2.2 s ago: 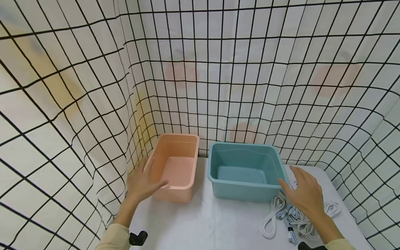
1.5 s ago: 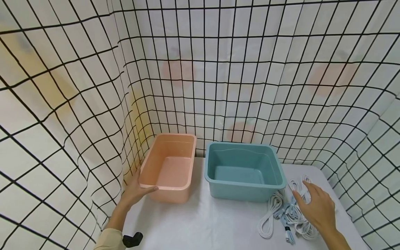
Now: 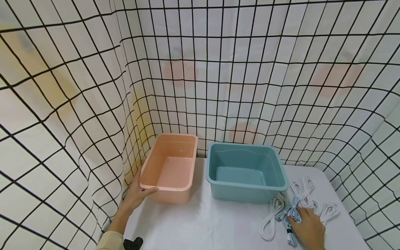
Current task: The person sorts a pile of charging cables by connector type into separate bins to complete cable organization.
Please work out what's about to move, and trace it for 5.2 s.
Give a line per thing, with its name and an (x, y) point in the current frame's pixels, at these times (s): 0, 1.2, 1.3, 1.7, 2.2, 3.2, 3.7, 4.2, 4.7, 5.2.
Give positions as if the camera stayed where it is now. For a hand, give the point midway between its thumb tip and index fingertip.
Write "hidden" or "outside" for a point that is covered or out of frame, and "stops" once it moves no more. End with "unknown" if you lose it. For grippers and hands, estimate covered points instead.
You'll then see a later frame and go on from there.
light blue bundled charging cable: (294, 210) (300, 206) (301, 205) (307, 199) (313, 187) (292, 161) (281, 153) (257, 144) (240, 138) (221, 133)
right hand: (295, 211) (316, 209) (317, 209) (323, 203) (328, 191) (305, 163) (293, 154) (269, 145) (250, 138) (230, 132)

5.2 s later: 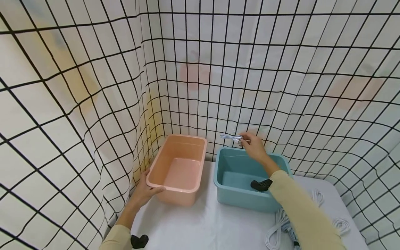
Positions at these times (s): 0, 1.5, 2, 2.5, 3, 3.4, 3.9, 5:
light blue bundled charging cable: (232, 138) (178, 163) stops
right hand: (242, 137) (212, 139) (211, 143) (219, 146) (233, 151) (241, 156) (252, 166) (280, 196)

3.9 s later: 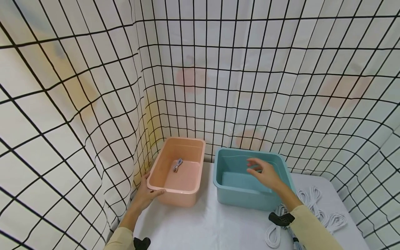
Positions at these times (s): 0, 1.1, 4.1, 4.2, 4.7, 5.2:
light blue cable with black strap: (296, 241) (296, 241) (298, 231) (297, 229) (294, 220) (291, 206)
right hand: (249, 165) (277, 194) (307, 232) (307, 230) (306, 221) (300, 207)

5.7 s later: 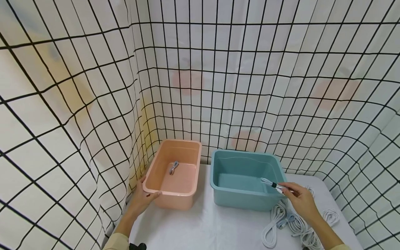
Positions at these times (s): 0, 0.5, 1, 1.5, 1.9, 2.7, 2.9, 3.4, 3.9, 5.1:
light blue cable with black strap: (273, 185) (262, 172) (248, 161) (237, 154) (224, 150) (199, 141) (194, 139) (182, 167) stops
right hand: (282, 185) (270, 173) (258, 161) (245, 154) (231, 149) (207, 140) (202, 137) (203, 131) (210, 138) (228, 139)

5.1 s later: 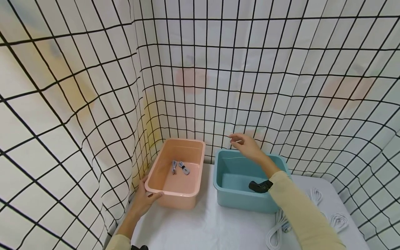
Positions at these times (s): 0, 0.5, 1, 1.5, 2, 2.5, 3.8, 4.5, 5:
right hand: (233, 139) (240, 143) (248, 149) (256, 157) (264, 167) (273, 179) (290, 219) (292, 226) (292, 231)

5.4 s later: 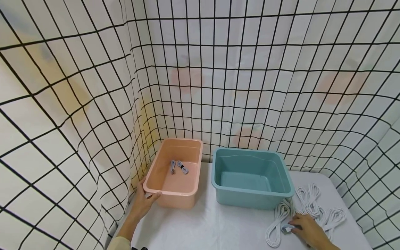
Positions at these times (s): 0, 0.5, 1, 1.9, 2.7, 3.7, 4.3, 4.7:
light blue cable with white plugs: (289, 228) (290, 223) (292, 218) (284, 201) (270, 181) (241, 161) (214, 148) (200, 140)
right hand: (291, 228) (292, 224) (292, 219) (284, 200) (271, 180) (243, 162) (217, 148) (203, 140)

